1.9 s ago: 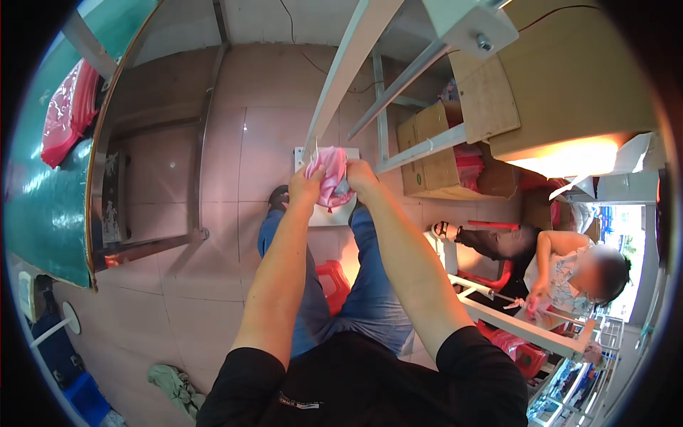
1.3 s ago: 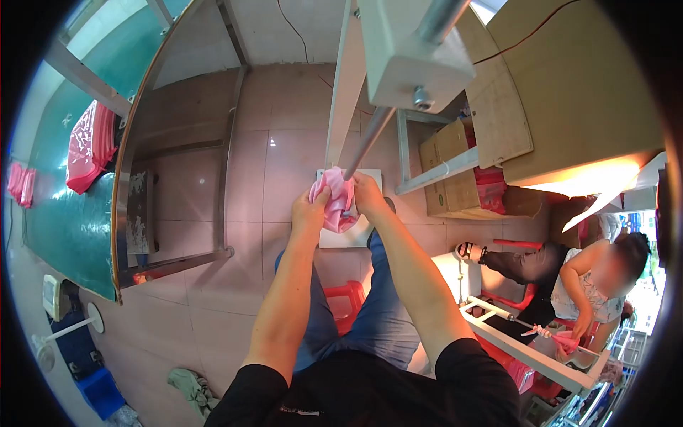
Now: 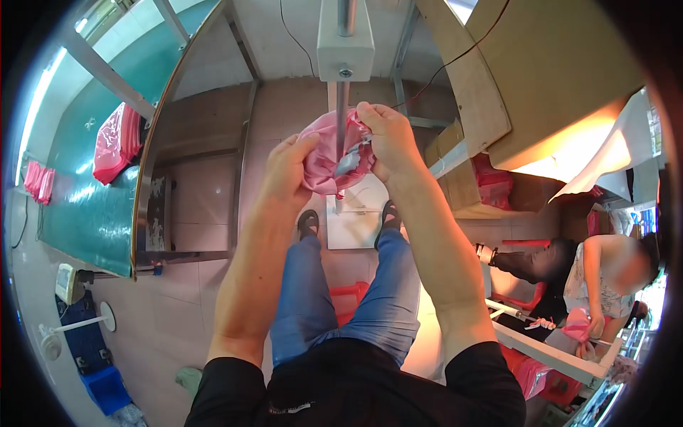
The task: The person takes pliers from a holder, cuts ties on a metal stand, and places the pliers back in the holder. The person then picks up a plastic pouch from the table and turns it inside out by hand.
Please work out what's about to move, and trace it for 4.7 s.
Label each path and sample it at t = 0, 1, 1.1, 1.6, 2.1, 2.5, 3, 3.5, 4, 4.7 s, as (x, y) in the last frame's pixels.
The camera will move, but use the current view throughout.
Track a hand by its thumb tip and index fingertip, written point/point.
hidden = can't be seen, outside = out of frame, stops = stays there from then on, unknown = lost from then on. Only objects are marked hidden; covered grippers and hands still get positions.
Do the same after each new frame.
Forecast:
pink translucent plastic zipper pouch: (336, 153) (336, 156) (339, 154) (336, 180) (338, 243) (335, 237) (352, 238) (374, 247) (366, 262) (353, 257)
left hand: (315, 137)/(325, 134) (307, 129)/(314, 136) (312, 127)/(315, 134) (323, 166)/(321, 170) (331, 234)/(327, 227) (331, 226)/(326, 223) (339, 236)/(333, 232) (354, 268)/(350, 244) (364, 274)/(363, 256) (336, 241)/(329, 242)
right hand: (362, 103)/(353, 109) (365, 128)/(362, 129) (367, 128)/(364, 129) (356, 159)/(358, 155) (349, 214)/(345, 220) (342, 221)/(348, 216) (364, 225)/(371, 219) (399, 216)/(408, 216) (381, 253)/(374, 238) (369, 257)/(373, 249)

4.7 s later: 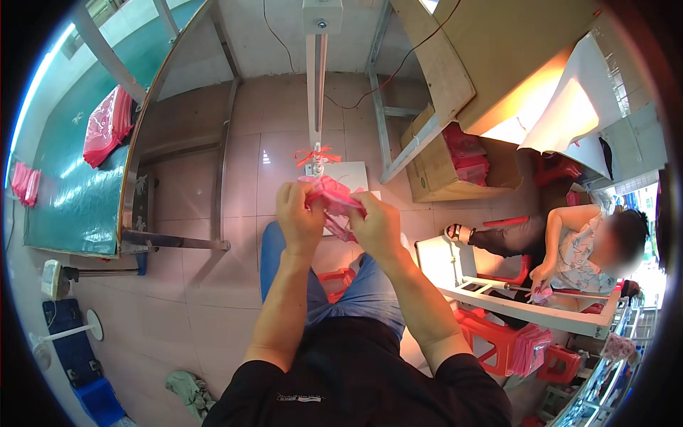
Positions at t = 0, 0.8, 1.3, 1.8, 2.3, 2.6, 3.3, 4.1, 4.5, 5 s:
pink translucent plastic zipper pouch: (336, 206) (348, 230) (357, 256) (364, 218) (352, 232) (342, 245) (342, 286) (341, 261) (340, 268) (346, 244)
left hand: (320, 191)/(313, 190) (317, 217)/(317, 218) (327, 236)/(327, 240) (308, 231)/(297, 217) (305, 226)/(310, 227) (299, 228)/(306, 230) (284, 244)/(298, 244) (336, 224)/(340, 212) (320, 227)/(325, 221) (330, 238)/(330, 241)
right hand: (352, 207)/(355, 198) (353, 209)/(360, 204) (372, 210)/(359, 199) (413, 197)/(414, 186) (392, 233)/(400, 215) (382, 233)/(384, 214) (349, 248)/(345, 237) (354, 235)/(359, 224) (347, 248)/(349, 226) (359, 249)/(355, 236)

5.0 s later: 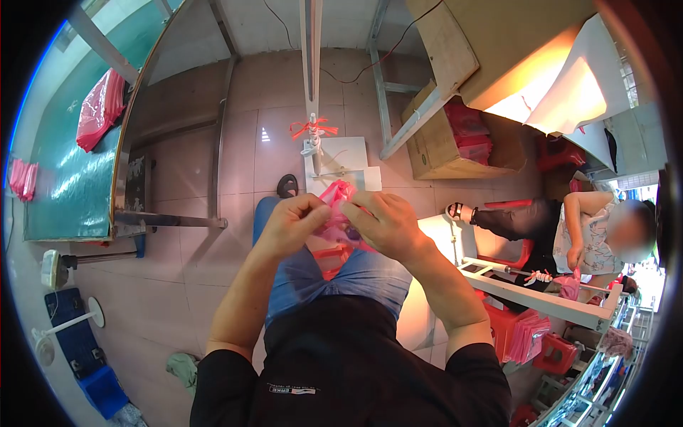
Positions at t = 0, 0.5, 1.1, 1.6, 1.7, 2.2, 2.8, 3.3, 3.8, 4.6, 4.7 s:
pink translucent plastic zipper pouch: (339, 216) (342, 216) (336, 236) (333, 237) (332, 236) (346, 203) (335, 203) (328, 208) (329, 217) (344, 229) (344, 227)
left hand: (322, 210)/(323, 213) (325, 203)/(332, 212) (328, 213)/(333, 216) (320, 215)/(325, 210) (322, 214)/(326, 206) (315, 231)/(312, 219) (315, 199)/(314, 191) (314, 206)/(311, 198) (315, 220)/(316, 215) (318, 236)/(306, 223) (314, 233)/(301, 221)
right hand: (353, 222)/(348, 207) (358, 232)/(353, 224) (346, 218)/(347, 208) (346, 214)/(347, 207) (345, 213)/(347, 206) (381, 188)/(382, 183) (353, 217)/(350, 197) (348, 220)/(349, 211) (350, 217)/(351, 213) (362, 214)/(367, 217) (371, 203)/(372, 210)

